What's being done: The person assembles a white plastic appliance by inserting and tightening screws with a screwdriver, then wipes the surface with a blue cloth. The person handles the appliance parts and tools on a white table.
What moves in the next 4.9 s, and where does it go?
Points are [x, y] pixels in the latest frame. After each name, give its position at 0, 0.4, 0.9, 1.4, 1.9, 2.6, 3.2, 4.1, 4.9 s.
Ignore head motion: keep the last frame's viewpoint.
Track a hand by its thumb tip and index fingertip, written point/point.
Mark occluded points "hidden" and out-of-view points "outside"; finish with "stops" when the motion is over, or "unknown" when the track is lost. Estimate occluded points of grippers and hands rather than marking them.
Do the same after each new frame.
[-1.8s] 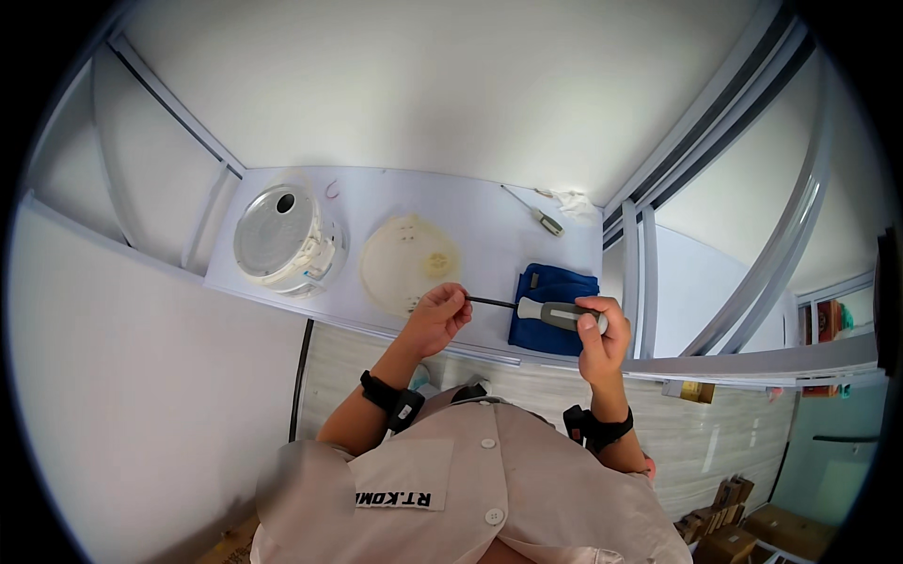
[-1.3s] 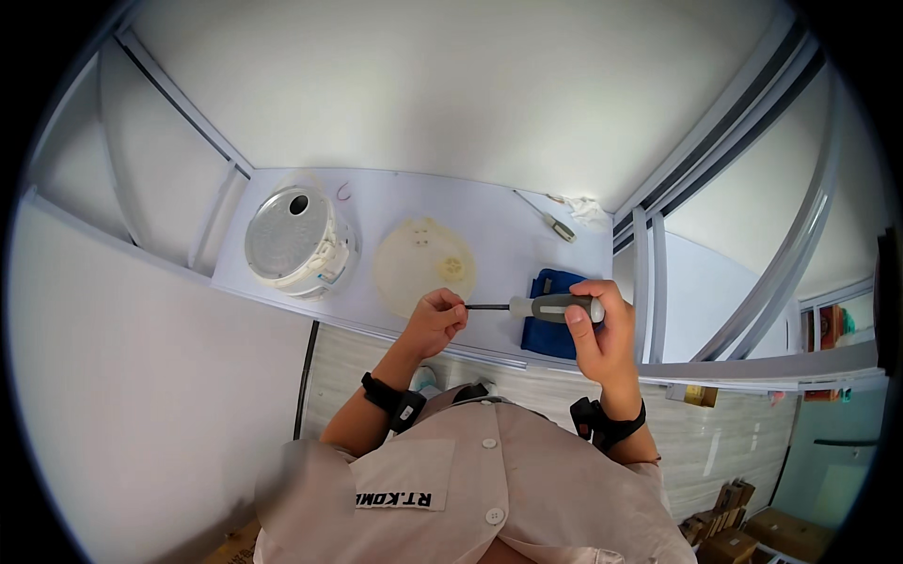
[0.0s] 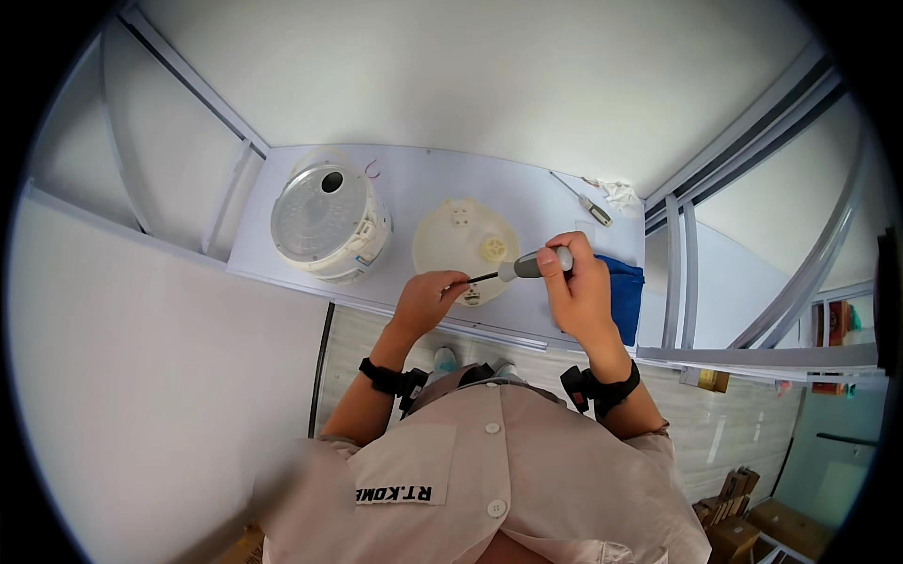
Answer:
large gray-handled screwdriver: [521, 268] [498, 275] [492, 275] [484, 278] [472, 282] [478, 291] [481, 284] [483, 281] [488, 274]
left hand: [466, 290]/[465, 279] [466, 294]/[465, 289] [470, 316]/[467, 284] [471, 313]/[471, 285] [483, 309]/[472, 296] [490, 312]/[477, 294] stops
right hand: [537, 252]/[548, 249] [495, 269]/[512, 257] [486, 269]/[507, 257] [463, 272]/[495, 262] [459, 287]/[473, 261] [472, 292]/[489, 272] [489, 289]/[501, 270] [486, 285]/[504, 270] [475, 273]/[500, 253]

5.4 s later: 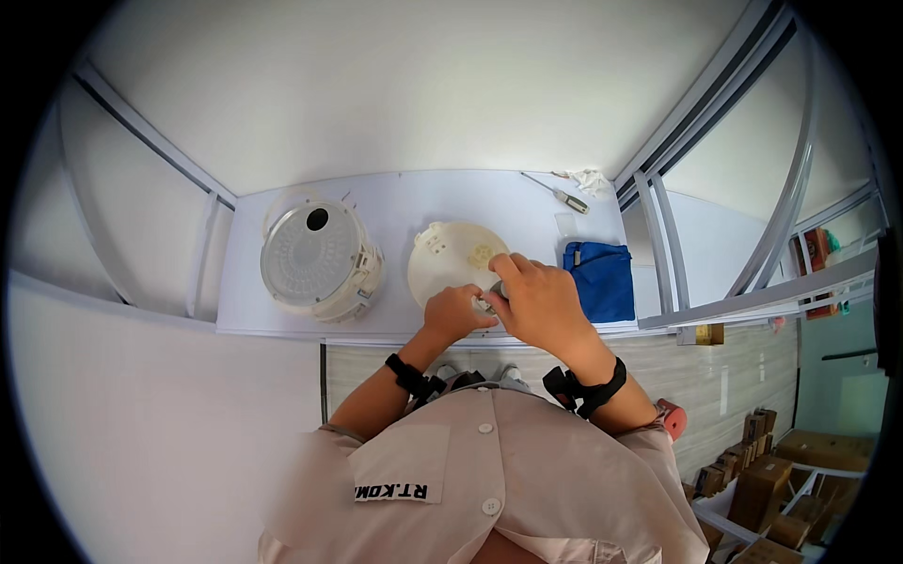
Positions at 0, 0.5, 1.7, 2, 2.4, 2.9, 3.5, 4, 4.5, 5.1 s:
large gray-handled screwdriver: [495, 292] [489, 295] [491, 299] [533, 270] [553, 265] [540, 269] [497, 253] [461, 258] stops
white plastic cooker lid: [456, 265] [456, 266] [454, 267] [459, 267] [459, 266] [453, 275] [462, 302] [473, 308] [452, 284] [475, 307]
left hand: [493, 322]/[479, 301] [494, 322]/[479, 302] [493, 320]/[477, 302] [484, 321]/[476, 297] [475, 322]/[474, 293] [453, 315]/[468, 300] [442, 347]/[469, 336] [439, 357]/[463, 341] [435, 329]/[432, 306] [455, 364]/[401, 323]
right hand: [490, 291]/[501, 269] [492, 292]/[497, 270] [486, 273]/[499, 265] [541, 255]/[562, 250] [558, 267]/[573, 267] [536, 279]/[551, 276] [501, 299]/[514, 277] [503, 286]/[518, 254] [492, 298]/[502, 255] [519, 300]/[527, 264]

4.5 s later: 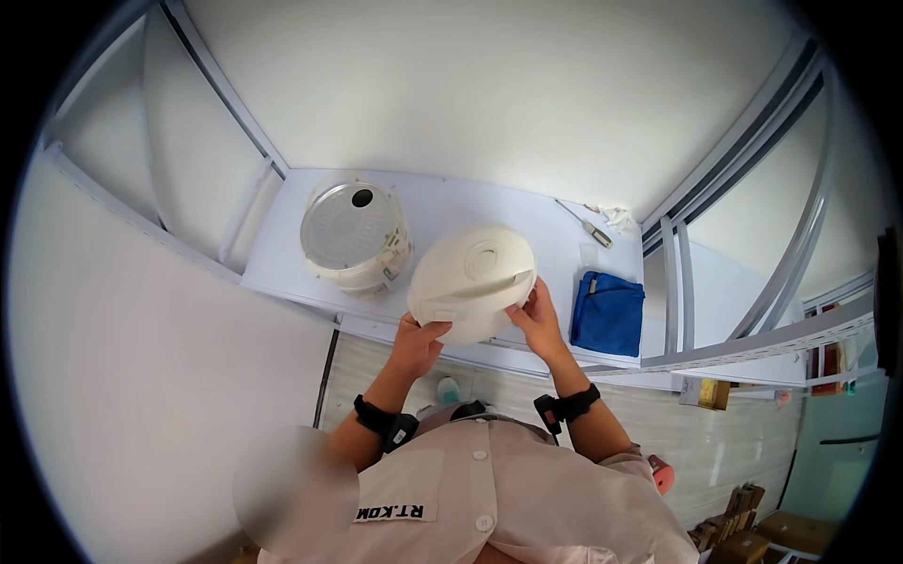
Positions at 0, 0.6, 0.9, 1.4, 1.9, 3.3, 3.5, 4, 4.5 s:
white plastic cooker lid: [471, 283] [488, 308] [465, 309] [407, 258] [356, 216] [420, 308] [430, 315] [426, 286] [396, 224]
left hand: [447, 320]/[448, 299] [458, 355]/[416, 307] [434, 366]/[390, 313] [377, 319]/[332, 262] [291, 231]/[299, 206] [400, 324]/[393, 307] [410, 324]/[401, 310] [373, 283]/[369, 243] [353, 280]/[314, 225]
right hand: [506, 305]/[522, 269] [530, 310]/[544, 280] [514, 300]/[520, 270] [461, 242]/[476, 216] [404, 216]/[426, 203] [447, 293]/[439, 253] [454, 302]/[447, 260] [473, 270]/[472, 252] [471, 215]/[459, 209]

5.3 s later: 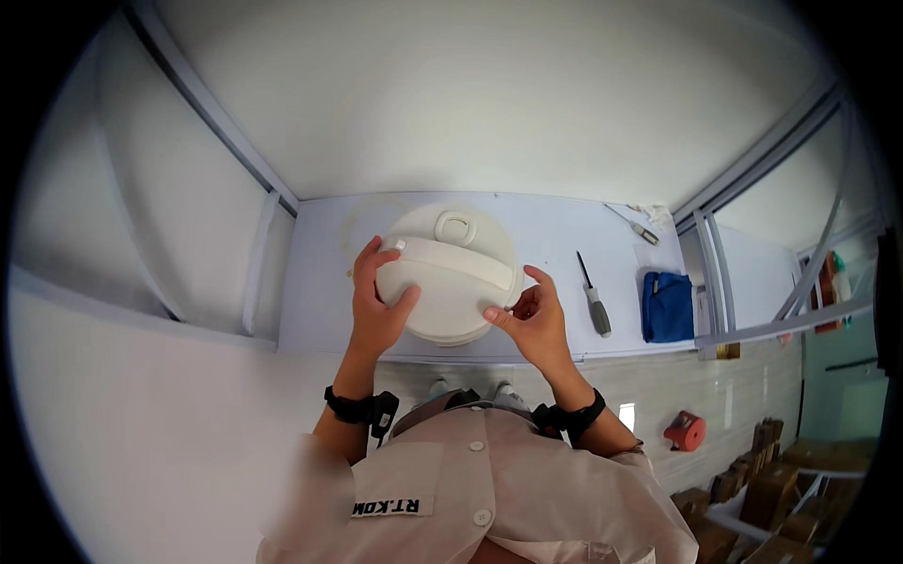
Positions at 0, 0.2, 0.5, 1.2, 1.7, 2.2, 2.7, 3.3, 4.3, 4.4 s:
white plastic cooker lid: [449, 271] [447, 272] [445, 271] [445, 273] [446, 274] [452, 275] [443, 274] [447, 269] [469, 266] [470, 267]
left hand: [413, 289]/[394, 253] [414, 291]/[385, 248] [409, 282]/[378, 238] [411, 278]/[384, 237] [411, 277]/[388, 237] [411, 272]/[388, 234] [394, 284]/[369, 245] [369, 279]/[385, 257] [403, 294]/[405, 272] [408, 297]/[407, 273]
right hand: [485, 308]/[520, 273] [485, 313]/[521, 272] [487, 304]/[518, 271] [489, 291]/[516, 253] [491, 291]/[518, 254] [492, 292]/[519, 254] [482, 312]/[522, 259] [478, 330]/[525, 268] [518, 309]/[543, 260] [520, 308]/[544, 260]

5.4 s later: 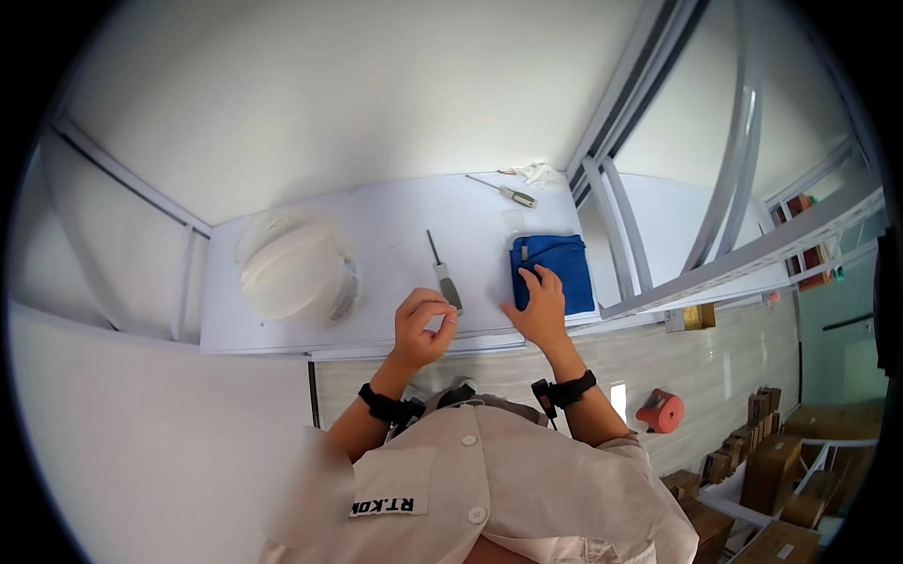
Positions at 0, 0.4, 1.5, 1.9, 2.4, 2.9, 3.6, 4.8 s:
blue cloth: [553, 272] [553, 272] [382, 242] [267, 271] [249, 277] [221, 305] [232, 252] [256, 227]
left hand: [449, 310]/[448, 311] [473, 305]/[471, 305] [275, 299]/[255, 280] [274, 282]/[261, 248] [278, 280]/[275, 252] [273, 280]/[273, 252] [287, 283]/[277, 252] [281, 288]/[275, 266]
right hand: [506, 306]/[520, 270] [530, 309]/[537, 276] [427, 273]/[442, 245] [315, 306]/[310, 276] [311, 313]/[289, 281] [306, 332]/[288, 294] [293, 283]/[271, 249] [329, 274]/[311, 227]

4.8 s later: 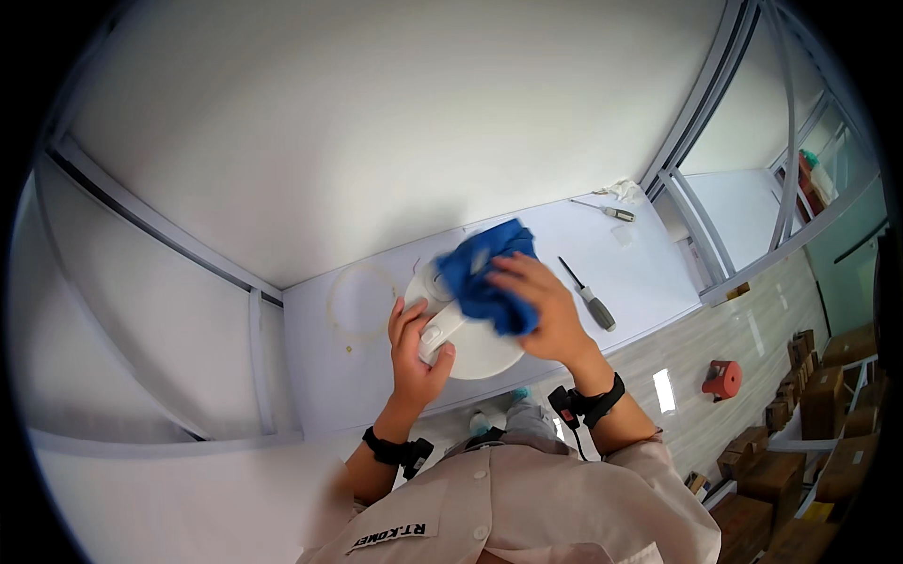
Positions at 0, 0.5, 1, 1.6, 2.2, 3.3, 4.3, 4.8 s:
white plastic cooker lid: [466, 321] [467, 311] [473, 315] [481, 335] [486, 338] [478, 321] [474, 324] [468, 316]
white rice cooker body: [473, 369] [473, 369] [473, 369] [502, 379] [503, 380] [482, 385] [480, 385] [471, 379]
blue cloth: [488, 274] [531, 263] [549, 272] [504, 281] [520, 300] [552, 270] [514, 276] [538, 276]
left hand: [446, 345]/[433, 321] [442, 342]/[427, 316] [440, 340]/[430, 313] [488, 354]/[469, 299] [489, 384]/[481, 303] [462, 354]/[439, 298] [460, 355]/[422, 294] [443, 338]/[418, 281]
right hand: [522, 316]/[502, 269] [526, 284]/[526, 262] [543, 302]/[542, 277] [517, 324]/[509, 281] [539, 337]/[532, 300] [551, 310]/[551, 278] [536, 303]/[526, 274] [539, 289]/[542, 272]

